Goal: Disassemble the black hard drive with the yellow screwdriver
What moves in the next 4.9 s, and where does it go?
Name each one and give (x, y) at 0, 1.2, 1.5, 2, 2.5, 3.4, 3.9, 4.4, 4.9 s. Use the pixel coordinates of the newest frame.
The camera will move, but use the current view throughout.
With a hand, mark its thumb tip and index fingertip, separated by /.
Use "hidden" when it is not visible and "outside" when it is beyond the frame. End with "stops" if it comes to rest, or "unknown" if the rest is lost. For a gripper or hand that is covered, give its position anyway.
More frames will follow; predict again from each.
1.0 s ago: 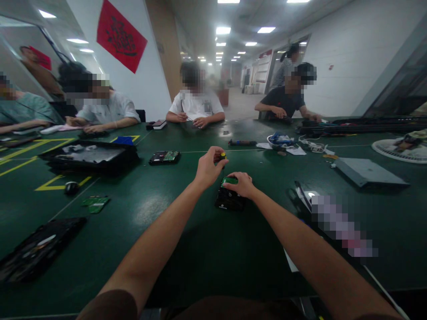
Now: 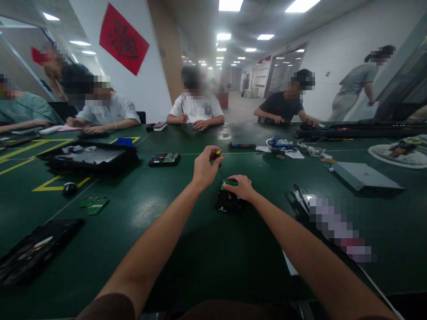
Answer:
yellow and black screwdriver: (218, 157) (233, 170) (236, 175) (244, 185) (252, 195) stops
black hard drive with green board: (230, 196) (230, 197) (230, 197) (230, 197) (232, 195) (159, 213) (124, 235) stops
black hard drive: (40, 251) (40, 251) (40, 251) (40, 251) (40, 251) (40, 251) (40, 251) (61, 239) (97, 212)
green circuit board: (95, 204) (95, 204) (95, 204) (95, 204) (95, 204) (95, 204) (95, 204) (95, 204) (125, 189)
left hand: (222, 158)/(220, 150) (240, 172)/(234, 168) (242, 175)/(237, 172) (233, 176)/(231, 174) (245, 201)/(232, 183) (166, 221)/(159, 200) (87, 224)/(55, 218) (95, 218)/(84, 207) (123, 203)/(119, 190)
right hand: (224, 185)/(228, 179) (242, 177)/(237, 169) (241, 180)/(237, 172) (253, 186)/(246, 182) (255, 201)/(255, 195) (289, 206)/(295, 198) (256, 205)/(259, 195) (250, 200)/(255, 189) (248, 199)/(251, 189)

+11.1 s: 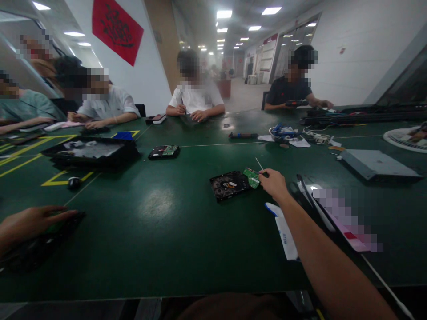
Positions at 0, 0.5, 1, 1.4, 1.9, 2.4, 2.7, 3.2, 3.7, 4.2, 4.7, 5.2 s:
yellow and black screwdriver: (264, 171) (263, 170) (255, 176) (266, 167) (275, 167) (257, 173) (255, 174) (248, 175) stops
green circuit board: (252, 177) (254, 173) (257, 169) (259, 165) (263, 161) (240, 174) (238, 176) (234, 177) (235, 179) stops
right hand: (261, 175)/(259, 173) (263, 173)/(262, 170) (259, 178)/(256, 176) (266, 171)/(264, 165) (267, 167)/(270, 162) (244, 178)/(246, 169) (244, 176)/(244, 172) (241, 181)/(242, 171) (241, 183)/(244, 168) (242, 183)/(246, 164) (242, 178)/(246, 169) (242, 177)/(244, 172)

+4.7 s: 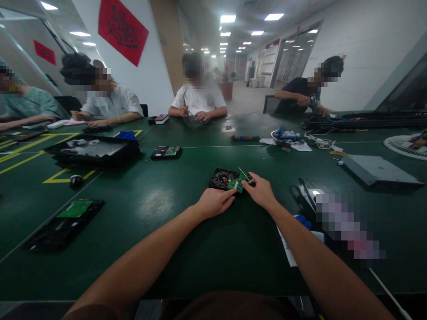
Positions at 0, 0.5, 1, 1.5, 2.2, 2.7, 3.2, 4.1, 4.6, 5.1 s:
yellow and black screwdriver: (249, 180) (248, 179) (265, 179) (269, 178) (254, 181) (264, 174) (270, 175) (264, 175) stops
left hand: (233, 199)/(237, 190) (233, 199)/(237, 189) (236, 196)/(240, 188) (242, 196)/(242, 189) (239, 195)/(242, 189) (238, 195)/(242, 188) (238, 196)/(242, 188) (228, 185)/(231, 181) (224, 184)/(229, 180) (250, 198)/(244, 184)
right hand: (244, 181)/(248, 171) (244, 180)/(246, 175) (263, 182)/(262, 182) (263, 182)/(266, 184) (252, 186)/(252, 186) (262, 179)/(262, 180) (269, 179)/(268, 177) (263, 178)/(263, 178) stops

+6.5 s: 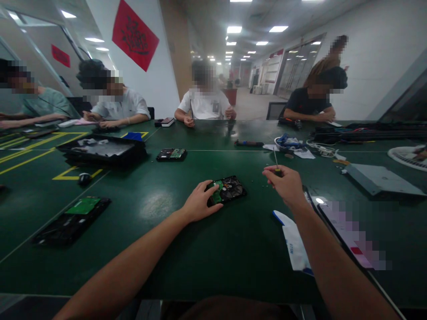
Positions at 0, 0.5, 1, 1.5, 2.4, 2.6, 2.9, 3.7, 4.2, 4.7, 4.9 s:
yellow and black screwdriver: (278, 169) (235, 183) (235, 182) (235, 182) (253, 170) (255, 172) (254, 170) (237, 176) (213, 156) (216, 160) (217, 161)
black hard drive: (225, 191) (233, 199) (233, 200) (233, 199) (230, 191) (224, 189) (226, 189) (235, 185) (226, 181) stops
green circuit board: (216, 192) (225, 199) (225, 199) (225, 199) (222, 194) (219, 193) (227, 195) (227, 189) stops
left hand: (220, 204)/(218, 184) (226, 215)/(228, 193) (226, 216)/(229, 193) (226, 215)/(228, 193) (228, 205)/(224, 188) (228, 202)/(218, 189) (228, 204)/(224, 191) (238, 174)/(240, 168) (220, 156)/(219, 148) (222, 161)/(222, 152) (223, 162)/(223, 152)
right hand: (267, 168)/(266, 169) (235, 188)/(233, 189) (234, 189)/(233, 189) (233, 189)/(233, 189) (252, 173)/(254, 164) (252, 173)/(252, 170) (245, 176)/(250, 165) (237, 178)/(239, 166) (225, 196)/(229, 182) stops

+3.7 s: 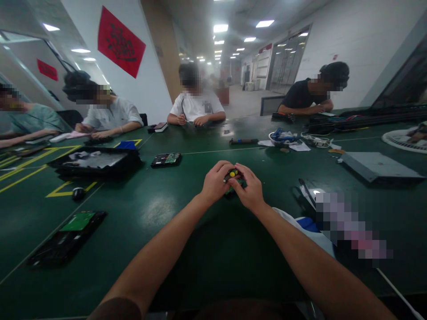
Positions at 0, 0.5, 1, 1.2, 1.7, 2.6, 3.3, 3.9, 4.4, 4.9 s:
yellow and black screwdriver: (232, 176) (206, 158) (209, 162) (210, 162) (215, 165) (221, 166) (218, 166) (216, 163) (217, 164) (213, 165)
black hard drive: (231, 185) (222, 182) stops
left hand: (233, 174)/(235, 167) (212, 158)/(211, 149) (216, 162)/(215, 153) (217, 163)/(216, 153) (222, 165)/(221, 155) (225, 168)/(227, 157) (218, 168)/(225, 158) (219, 162)/(223, 157) (219, 157)/(222, 154) (214, 154)/(219, 157)
right hand: (232, 178)/(234, 166) (223, 197)/(226, 183) (223, 198)/(226, 184) (224, 198)/(225, 184) (224, 198)/(226, 183) (224, 198)/(226, 183) (224, 198)/(226, 183) (225, 198)/(226, 184) (230, 189)/(229, 184) (231, 188)/(232, 185)

